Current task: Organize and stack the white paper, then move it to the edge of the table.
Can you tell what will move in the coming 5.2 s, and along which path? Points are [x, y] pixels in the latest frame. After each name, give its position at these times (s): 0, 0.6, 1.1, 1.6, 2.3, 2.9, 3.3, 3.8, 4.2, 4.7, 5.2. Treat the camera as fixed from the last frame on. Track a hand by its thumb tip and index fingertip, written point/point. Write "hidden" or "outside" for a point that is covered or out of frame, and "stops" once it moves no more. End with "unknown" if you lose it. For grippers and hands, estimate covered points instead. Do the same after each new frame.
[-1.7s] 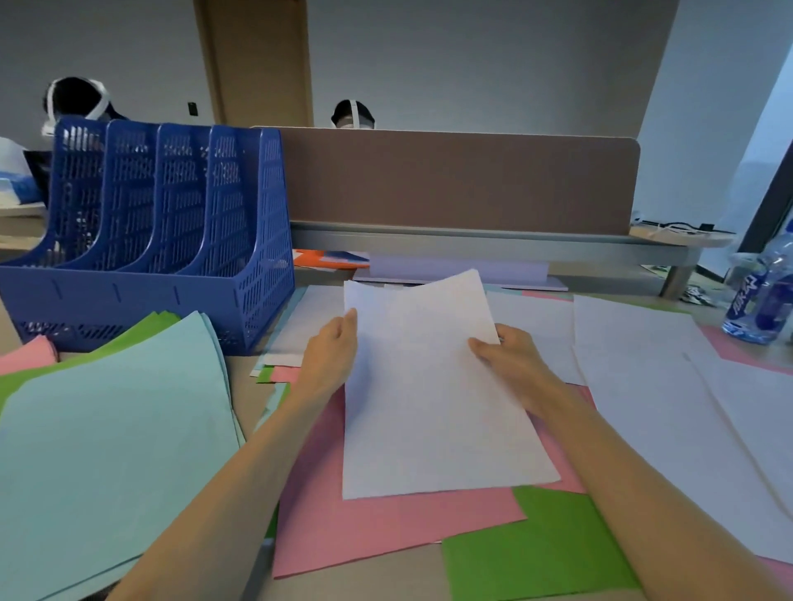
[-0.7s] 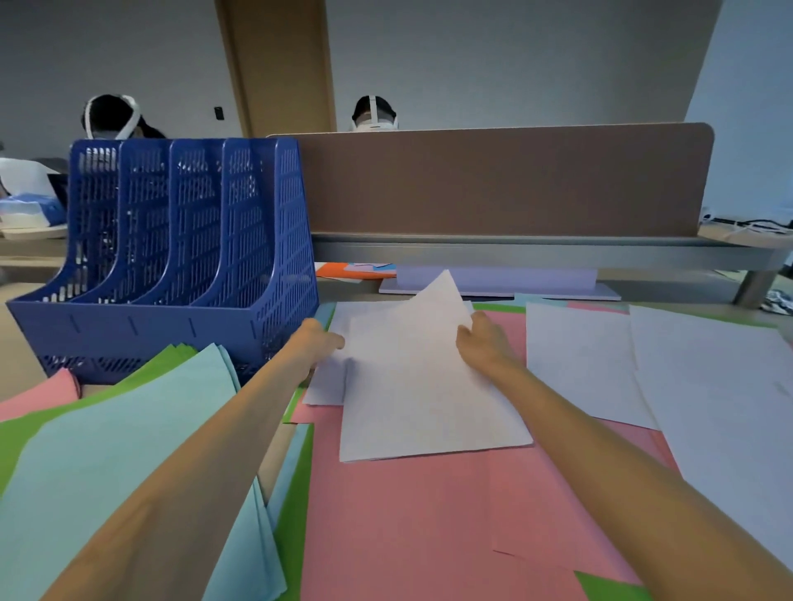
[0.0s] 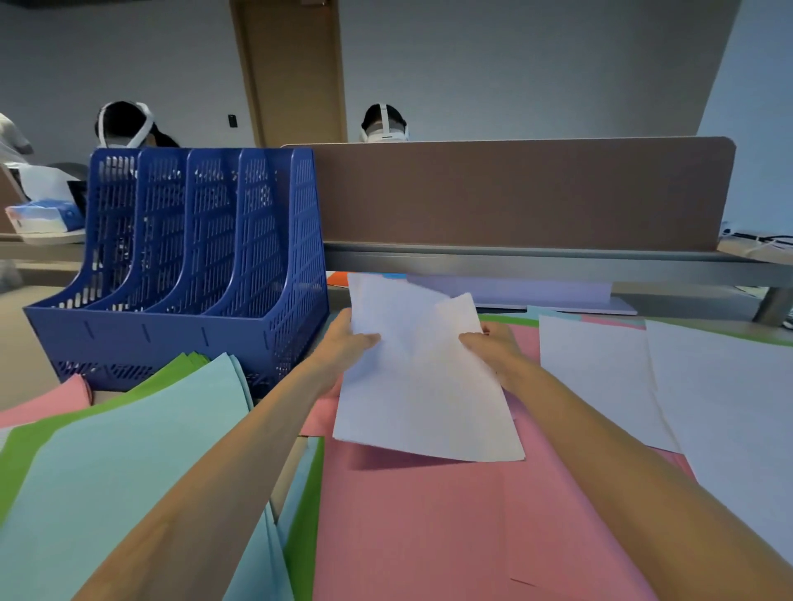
white paper stack: [421, 378] [446, 269] [474, 320] [358, 337] outside outside outside outside outside outside outside
green paper stack: [43, 436] [43, 436] [43, 436] [43, 436] [43, 436] outside outside outside outside outside [57, 510]
light blue paper stack: [136, 471] [136, 471] [136, 471] [136, 471] [136, 471] [165, 504] [158, 503] [160, 502] [169, 491] [192, 484] [284, 492]
left hand: [378, 336]/[372, 316] [360, 253]/[365, 252] [391, 331]/[402, 319] [264, 366]/[277, 367] outside outside outside outside outside outside outside
right hand: [465, 343]/[462, 339] [528, 230]/[534, 239] [537, 335]/[543, 324] [453, 344]/[447, 327] [69, 447]/[30, 466] outside outside outside outside outside [73, 412]/[65, 433]

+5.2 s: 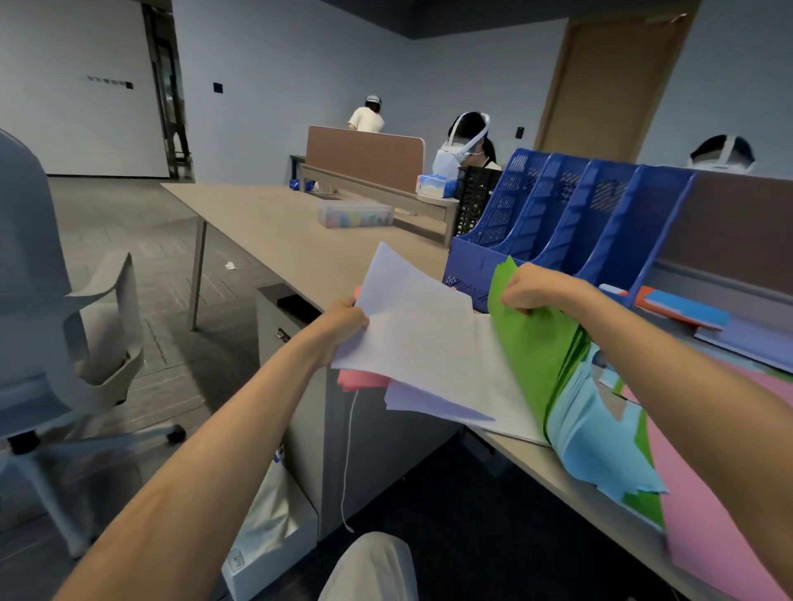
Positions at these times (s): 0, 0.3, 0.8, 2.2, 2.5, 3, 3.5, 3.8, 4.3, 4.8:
white paper stack: [415, 337] [464, 359] [468, 360] [417, 361] stops
green paper stack: [535, 347] [550, 341] [553, 338] [441, 372] [444, 353] stops
light blue paper stack: [595, 427] [601, 429] [607, 432] [526, 391] [508, 392] stops
left hand: [360, 325]/[374, 318] [414, 339]/[418, 335] [415, 348]/[419, 345] [398, 350]/[402, 345] [411, 329]/[416, 314] [660, 350]/[685, 350] outside outside outside outside
right hand: [525, 303]/[518, 312] [541, 297]/[536, 296] [546, 293]/[538, 289] [441, 348]/[444, 342] [448, 330]/[438, 338] [736, 371]/[707, 361] outside outside outside outside

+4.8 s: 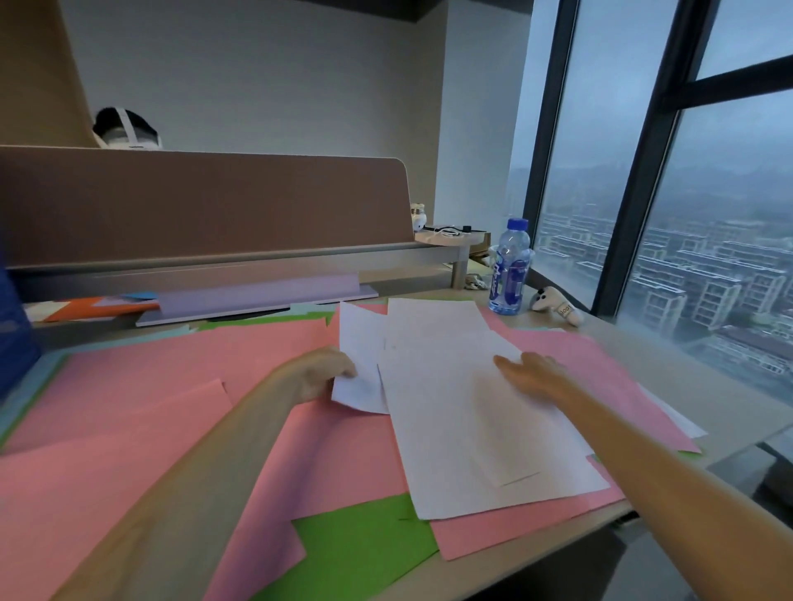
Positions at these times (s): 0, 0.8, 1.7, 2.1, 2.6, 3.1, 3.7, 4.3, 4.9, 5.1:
white paper stack: [465, 403] [420, 403] [371, 430] [373, 427] [385, 419] [171, 250] outside outside hidden hidden
left hand: [345, 376]/[362, 372] [374, 358]/[379, 341] [335, 373]/[316, 373] [327, 364]/[317, 369] [347, 359]/[345, 353] [147, 237]/[134, 212] outside [5, 363]/[19, 345] unknown
right hand: [495, 357]/[522, 361] [470, 333]/[486, 333] [546, 275]/[541, 279] [567, 269]/[561, 271] [446, 371]/[452, 381] [306, 225]/[314, 214] [198, 297]/[208, 306] [187, 315]/[191, 311] outside unknown

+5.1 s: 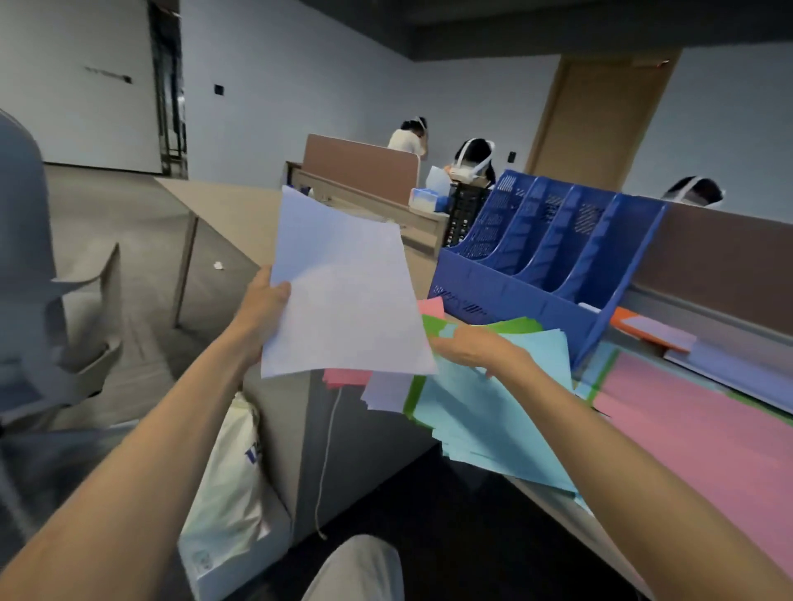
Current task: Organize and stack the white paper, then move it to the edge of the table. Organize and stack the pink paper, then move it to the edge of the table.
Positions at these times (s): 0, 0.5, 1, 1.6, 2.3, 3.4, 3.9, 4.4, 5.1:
white paper stack: [344, 295] [319, 287] [322, 300] [329, 303] [364, 332] [453, 373] [424, 370] [394, 353] hidden
pink paper stack: [706, 452] [706, 452] [706, 452] [706, 452] [706, 452] [706, 452] [706, 452] [706, 452] outside
green paper stack: [416, 394] [423, 342] [426, 369] [425, 370] [478, 376] [520, 349] [474, 375] [408, 330] [408, 330]
light blue paper stack: [502, 403] [497, 403] [506, 400] [499, 402] [546, 421] [582, 417] [556, 423] [498, 387] [498, 387]
left hand: [286, 289]/[295, 273] [256, 279]/[268, 268] [265, 289]/[274, 280] [272, 289]/[279, 284] [310, 312]/[323, 300] [408, 340]/[411, 340] [388, 333]/[379, 321] [548, 345]/[554, 341] [698, 438]/[680, 427]
right hand: [432, 337]/[442, 333] [408, 376]/[433, 358] [426, 369]/[432, 336] [415, 375]/[427, 353] [459, 344]/[458, 346] [520, 299]/[523, 303] [469, 339]/[463, 326] [611, 372]/[602, 379] outside

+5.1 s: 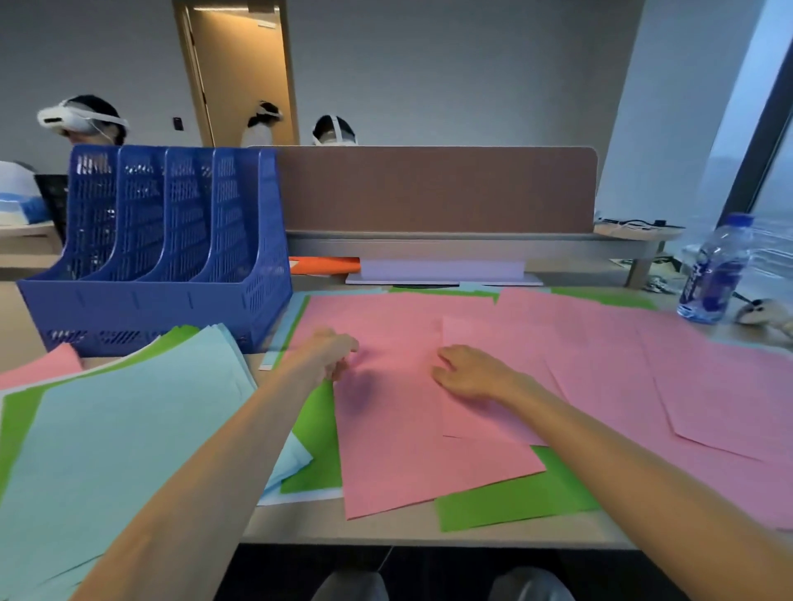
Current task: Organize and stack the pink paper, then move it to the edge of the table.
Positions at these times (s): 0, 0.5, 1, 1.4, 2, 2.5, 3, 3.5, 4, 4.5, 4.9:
pink paper stack: [421, 415] [441, 396] [422, 372] [391, 307] [339, 304] [351, 309] [346, 317] [347, 321] [328, 298] [326, 300] [322, 256]
left hand: [357, 351]/[347, 347] [349, 349]/[336, 335] [386, 353]/[363, 333] [343, 290]/[336, 300] [309, 322]/[295, 316] [321, 324]/[308, 316] [320, 334]/[301, 317] [319, 325]/[303, 319] [305, 316]/[302, 320] [311, 320]/[303, 313] [326, 295]/[303, 295]
right hand: [434, 369]/[443, 361] [411, 352]/[414, 336] [411, 346]/[415, 348] [450, 321]/[449, 311] [401, 321]/[403, 312] [394, 313]/[410, 309] [399, 329]/[415, 315] [403, 321]/[407, 315] [393, 300]/[395, 298] [386, 303]/[394, 296] [388, 271]/[398, 261]

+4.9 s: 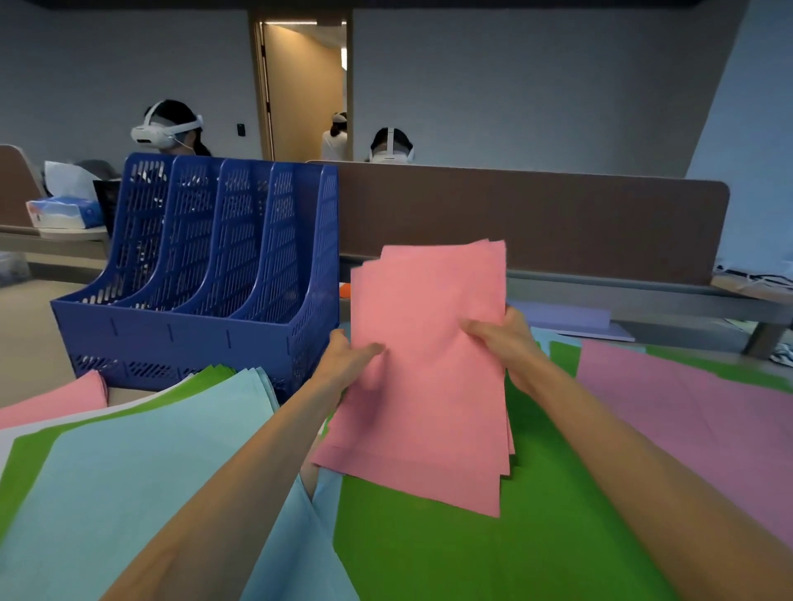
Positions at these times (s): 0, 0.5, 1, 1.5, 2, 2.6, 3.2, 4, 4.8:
white paper stack: hidden hidden hidden outside outside outside outside outside [80, 469]
pink paper stack: [428, 369] [506, 291] [503, 322] [364, 321] outside outside outside outside outside
green paper stack: [27, 459] [27, 459] [27, 459] [27, 459] [27, 459] [27, 459] [125, 414] [137, 412] [200, 517]
light blue paper stack: [155, 483] [155, 483] [155, 483] [155, 483] [155, 483] [155, 483] [169, 535] [191, 534] [292, 524]
left hand: [382, 341]/[354, 335] [429, 275]/[420, 271] [440, 324]/[429, 317] [258, 327]/[237, 350] outside outside outside outside outside
right hand: [461, 321]/[472, 308] [547, 266]/[571, 244] [540, 334]/[546, 325] [429, 317]/[429, 324] outside outside outside outside [62, 414]/[47, 406]

